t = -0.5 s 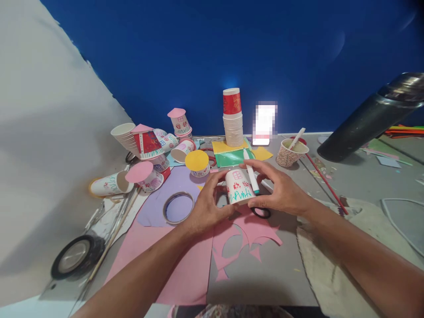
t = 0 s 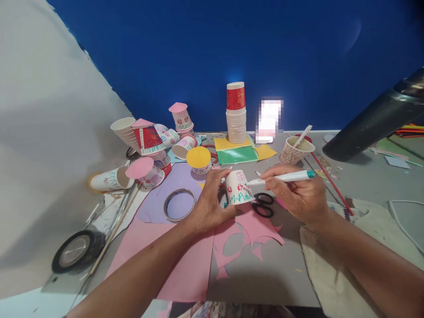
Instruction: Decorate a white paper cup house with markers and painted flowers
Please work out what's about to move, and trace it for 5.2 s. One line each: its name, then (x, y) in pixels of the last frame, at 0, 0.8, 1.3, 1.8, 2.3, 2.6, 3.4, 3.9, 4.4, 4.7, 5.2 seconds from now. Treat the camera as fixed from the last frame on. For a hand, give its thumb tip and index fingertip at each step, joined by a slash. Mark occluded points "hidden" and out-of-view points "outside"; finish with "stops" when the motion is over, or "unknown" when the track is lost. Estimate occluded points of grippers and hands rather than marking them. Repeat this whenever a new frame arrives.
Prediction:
white marker with teal end: (280, 178) (272, 183) (274, 181) (276, 180) (278, 181) (278, 182) (277, 183) (274, 186) (276, 184) (272, 186) (276, 182)
right hand: (264, 178)/(261, 184) (259, 184)/(258, 192) (260, 181)/(259, 188) (263, 179)/(261, 186) (264, 179)/(262, 186) (264, 180)/(262, 188) (263, 182)/(260, 190) (259, 185)/(258, 194) (260, 183)/(258, 190) (257, 184)/(255, 192) (260, 182)/(258, 189)

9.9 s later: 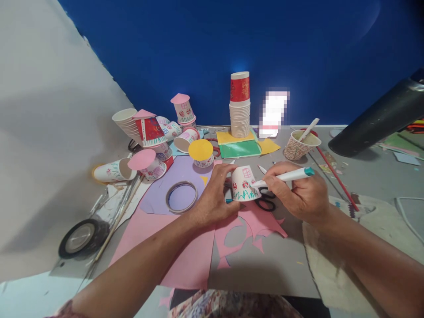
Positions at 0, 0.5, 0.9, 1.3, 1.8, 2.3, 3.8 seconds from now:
white marker with teal end: (283, 178) (283, 178) (286, 175) (275, 167) (262, 167) (297, 166) (283, 176)
left hand: (243, 203)/(241, 170) (243, 203)/(241, 171) (243, 202)/(240, 170) (246, 204)/(241, 168) (247, 203)/(238, 162) (241, 199)/(238, 166) (242, 203)/(241, 171)
right hand: (268, 176)/(266, 185) (267, 176)/(266, 185) (269, 173)/(267, 181) (258, 179)/(255, 162) (249, 197)/(247, 163) (279, 165)/(269, 164) (268, 174)/(267, 182)

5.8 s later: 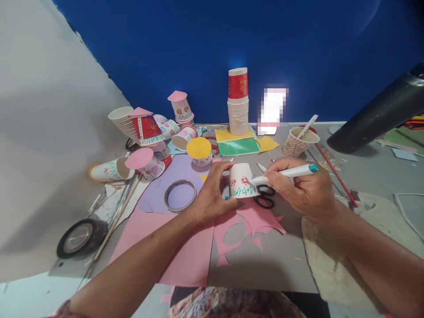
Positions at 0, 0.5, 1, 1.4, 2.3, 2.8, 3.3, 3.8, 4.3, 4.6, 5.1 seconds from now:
white marker with teal end: (284, 174) (282, 176) (279, 178) (278, 177) (278, 178) (276, 178) (280, 176) (278, 176) (282, 171) stops

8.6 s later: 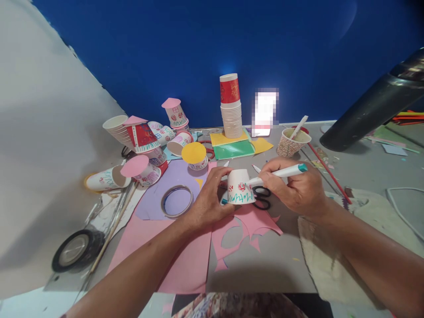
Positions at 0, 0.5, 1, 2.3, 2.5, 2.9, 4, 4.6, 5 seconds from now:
white marker with teal end: (276, 175) (276, 174) (281, 166) (282, 161) (280, 169) (273, 173) stops
right hand: (262, 173)/(262, 182) (262, 172)/(262, 182) (264, 167)/(258, 164) (264, 164)/(259, 163) (264, 169)/(262, 174) (260, 174)/(258, 181) stops

